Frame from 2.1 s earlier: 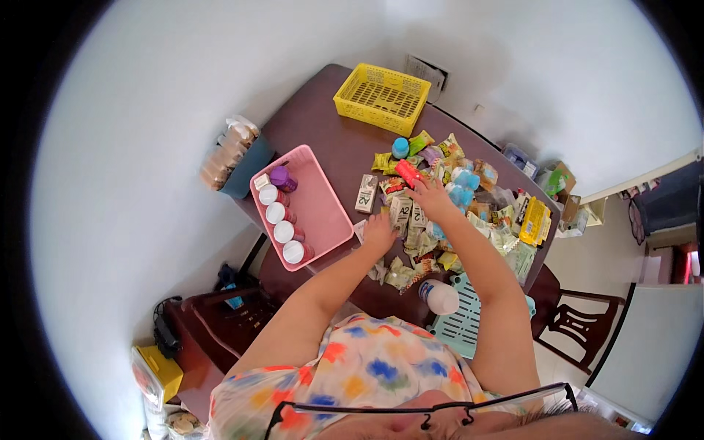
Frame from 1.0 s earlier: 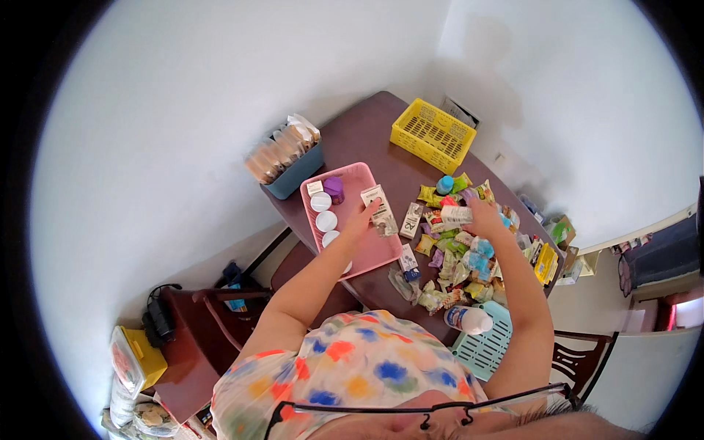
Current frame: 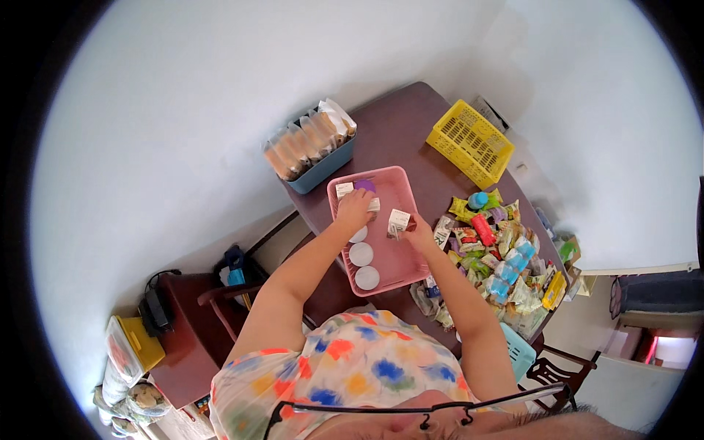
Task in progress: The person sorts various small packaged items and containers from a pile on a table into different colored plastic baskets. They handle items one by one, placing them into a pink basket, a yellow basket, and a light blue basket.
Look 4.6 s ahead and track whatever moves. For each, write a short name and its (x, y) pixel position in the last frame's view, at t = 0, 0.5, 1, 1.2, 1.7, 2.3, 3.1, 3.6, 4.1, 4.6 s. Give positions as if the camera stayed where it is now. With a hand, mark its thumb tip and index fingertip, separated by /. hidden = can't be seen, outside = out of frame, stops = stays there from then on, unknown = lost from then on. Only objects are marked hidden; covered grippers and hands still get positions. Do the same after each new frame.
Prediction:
white A2 milk carton: (399, 223) (378, 220) stops
small blue-capped bottle: (477, 201) (477, 201) (477, 201) (477, 201) (477, 201) (477, 200) (428, 213) (367, 230) (356, 236) (371, 207)
four-pack of blue-capped bottles: (510, 271) (510, 271) (510, 271) (510, 271) (510, 271) (501, 268) (507, 254) (412, 226) (403, 237) (404, 238)
left hand: (370, 213)/(373, 198) (376, 222)/(373, 201) (373, 228)/(370, 201) (386, 226)/(386, 198) (465, 254)/(476, 235) (470, 205)/(480, 189) (425, 218)/(422, 197) (370, 237)/(361, 216) (359, 244)/(349, 224) (376, 217)/(368, 194)
right hand: (399, 233)/(404, 218) (381, 226)/(380, 215) (377, 234)/(379, 220) (402, 246)/(404, 233) (512, 283)/(518, 275) (504, 260)/(513, 261) (506, 244)/(521, 237) (405, 227)/(420, 209) (404, 232)/(410, 207) (397, 237)/(402, 212)

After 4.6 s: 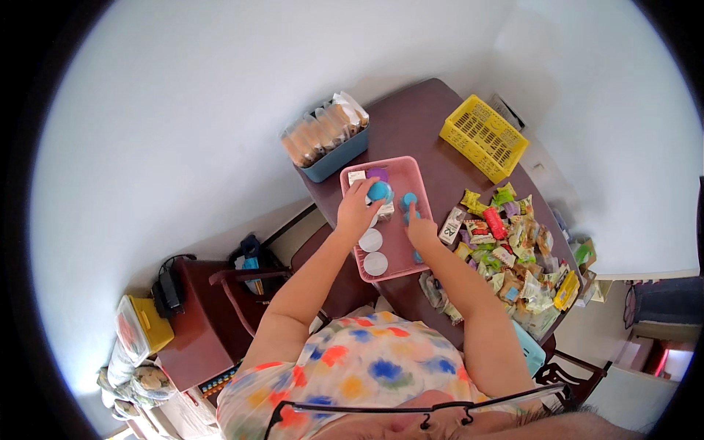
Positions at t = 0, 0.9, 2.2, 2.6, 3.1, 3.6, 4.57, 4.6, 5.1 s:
white A2 milk carton: (452, 225) (452, 225) (454, 218) (396, 222) (399, 214) (390, 220) stops
white and blue milk carton: (442, 272) (442, 272) (466, 261) (446, 241) (422, 242) (405, 240) (395, 239) stops
small blue-capped bottle: (380, 192) (406, 184) stops
left hand: (384, 202)/(377, 180) (405, 185)/(409, 173) (455, 213)/(458, 201) (400, 229)/(400, 214) (400, 222)/(398, 202) (388, 230)/(388, 214) (388, 238)/(392, 220) (389, 237)/(395, 219) (446, 249)/(458, 235)
right hand: (408, 227)/(413, 202) (463, 248)/(466, 233) (460, 267)/(459, 268) (440, 244)/(445, 234) (417, 245)/(431, 231) (401, 247)/(413, 235) (411, 250)/(417, 236) (417, 248)/(423, 235) (486, 232)/(498, 220)

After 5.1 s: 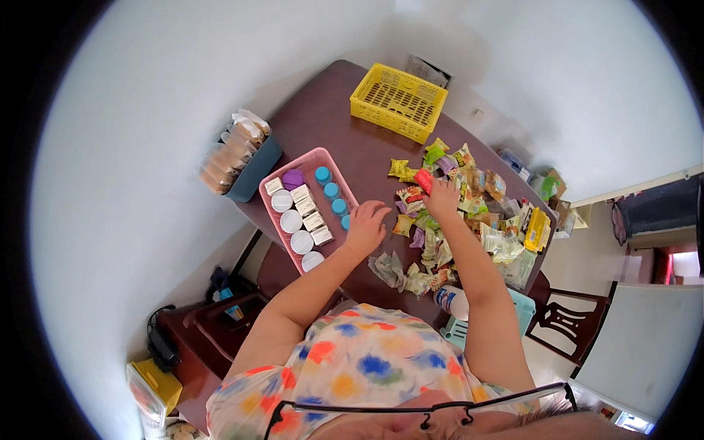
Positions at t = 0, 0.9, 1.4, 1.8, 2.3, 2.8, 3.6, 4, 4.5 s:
red drink carton: (426, 180) (409, 203) (353, 243) (339, 255) stops
left hand: (382, 227)/(389, 210) (395, 236)/(395, 211) (359, 251)/(347, 231) (343, 262)/(334, 244) (338, 260)/(333, 248) (334, 252)/(330, 246) (336, 237)/(334, 235) (372, 261)/(372, 251) (431, 256)/(429, 233)
right hand: (426, 197)/(436, 180) (412, 209)/(423, 195) (358, 249)/(361, 226) (349, 264)/(349, 244) (361, 272)/(350, 243) (364, 269)/(357, 249) (485, 260)/(488, 248) (484, 252)/(491, 228) (479, 248)/(489, 225)

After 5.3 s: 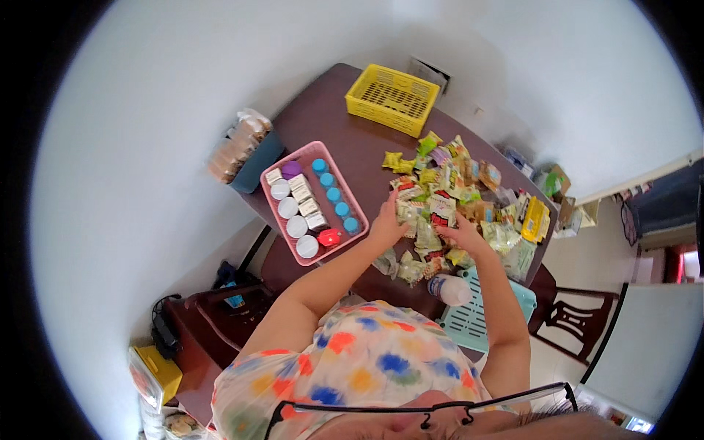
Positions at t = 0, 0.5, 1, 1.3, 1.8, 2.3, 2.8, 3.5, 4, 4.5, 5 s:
snack packet with red-striped edges: (406, 189) (309, 151) (322, 148) (321, 153) (316, 157) (310, 154) stops
snack packet with red-striped edges: (442, 210) (376, 186) (377, 189) (358, 186) (323, 180) (314, 177) (316, 185) stops
pale green snack packet: hidden hidden hidden hidden hidden hidden hidden (442, 176) (442, 176) (451, 172) (344, 201)
pale green snack packet with striped edges: hidden hidden hidden (401, 186) (401, 186) (401, 186) (401, 186) (401, 186) (401, 188) (395, 190) (299, 202)
left hand: (405, 223)/(396, 190) (308, 157)/(296, 148) (318, 154)/(311, 150) (314, 155)/(314, 150) (307, 167)/(316, 156) (305, 180)/(312, 163) (315, 181)/(317, 173) (382, 204)/(386, 175) (400, 205)/(418, 188) (381, 205)/(392, 187) (298, 217)/(286, 198)
right hand: (436, 228)/(449, 212) (371, 194)/(377, 181) (372, 195)/(381, 186) (355, 192)/(362, 184) (328, 187)/(334, 169) (318, 188)/(320, 169) (327, 207)/(322, 199) (407, 205)/(408, 184) (442, 202)/(435, 175) (446, 184)/(445, 172) (345, 207)/(341, 194)

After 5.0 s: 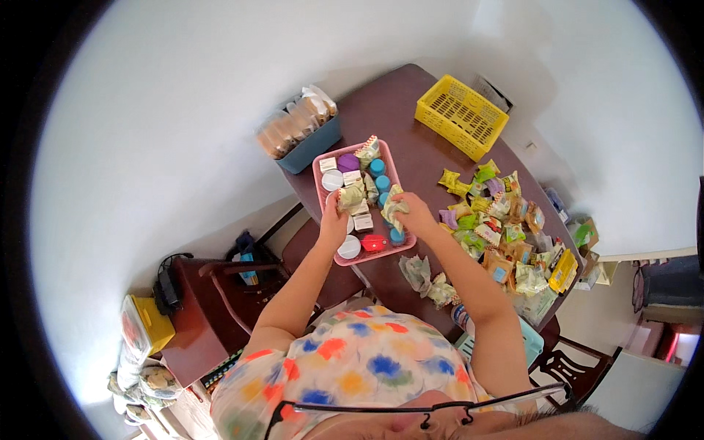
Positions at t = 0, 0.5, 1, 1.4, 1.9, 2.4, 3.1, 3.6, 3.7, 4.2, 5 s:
pale green snack packet: (394, 207) (375, 207) (373, 210) (370, 207) (364, 202) stops
pale green snack packet with striped edges: (351, 198) (338, 206) (346, 206) (393, 209) (403, 228) (392, 234) (383, 231) stops
left hand: (345, 212)/(338, 190) (337, 220)/(329, 198) (343, 222)/(338, 200) (384, 222)/(385, 198) (379, 249)/(385, 243) (377, 251)/(380, 246) (377, 252)/(379, 248) (376, 252)/(377, 247) (376, 252)/(377, 249) (380, 256)/(390, 251) (378, 259)/(386, 254)
right hand: (397, 215)/(396, 201) (382, 224)/(383, 209) (388, 222)/(389, 207) (398, 219)/(401, 200) (403, 226)/(413, 213) (387, 235)/(396, 224) (383, 233)/(392, 215) (386, 239)/(390, 235) (384, 235)/(387, 232) (388, 232)/(391, 224) (393, 236)/(392, 216)

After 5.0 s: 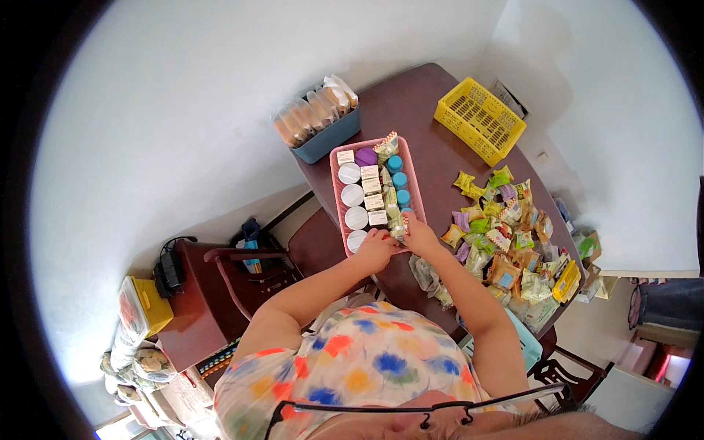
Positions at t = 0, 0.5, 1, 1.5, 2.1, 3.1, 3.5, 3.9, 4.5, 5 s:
pink plastic basket: (380, 198) (380, 198) (380, 198) (380, 197) (399, 190) (399, 111) (394, 108) stops
yellow plastic basket: (481, 121) (481, 121) (481, 121) (481, 121) (481, 121) (481, 121) (481, 121) (481, 121) (496, 111) (482, 146)
red drink carton: hidden (387, 245) (385, 244) (413, 128) stops
pale green snack packet with striped edges: (397, 227) (393, 228) (391, 230) (420, 119) stops
left hand: (388, 256)/(397, 251) (381, 248)/(389, 234) (378, 243)/(381, 229) (353, 233)/(350, 213) (372, 227)/(374, 207) (386, 144)/(383, 135) (375, 141)/(374, 136) (390, 198)/(385, 181) (391, 197)/(384, 181) (387, 184)/(380, 171)
right hand: (405, 234)/(406, 214) (393, 237)/(393, 223) (389, 238)/(391, 231) (395, 249)/(391, 250) (415, 245)/(406, 240) (426, 140)/(420, 140) (424, 140)/(418, 145) (502, 157)/(484, 164) (504, 157)/(502, 153) (510, 209)/(506, 202)

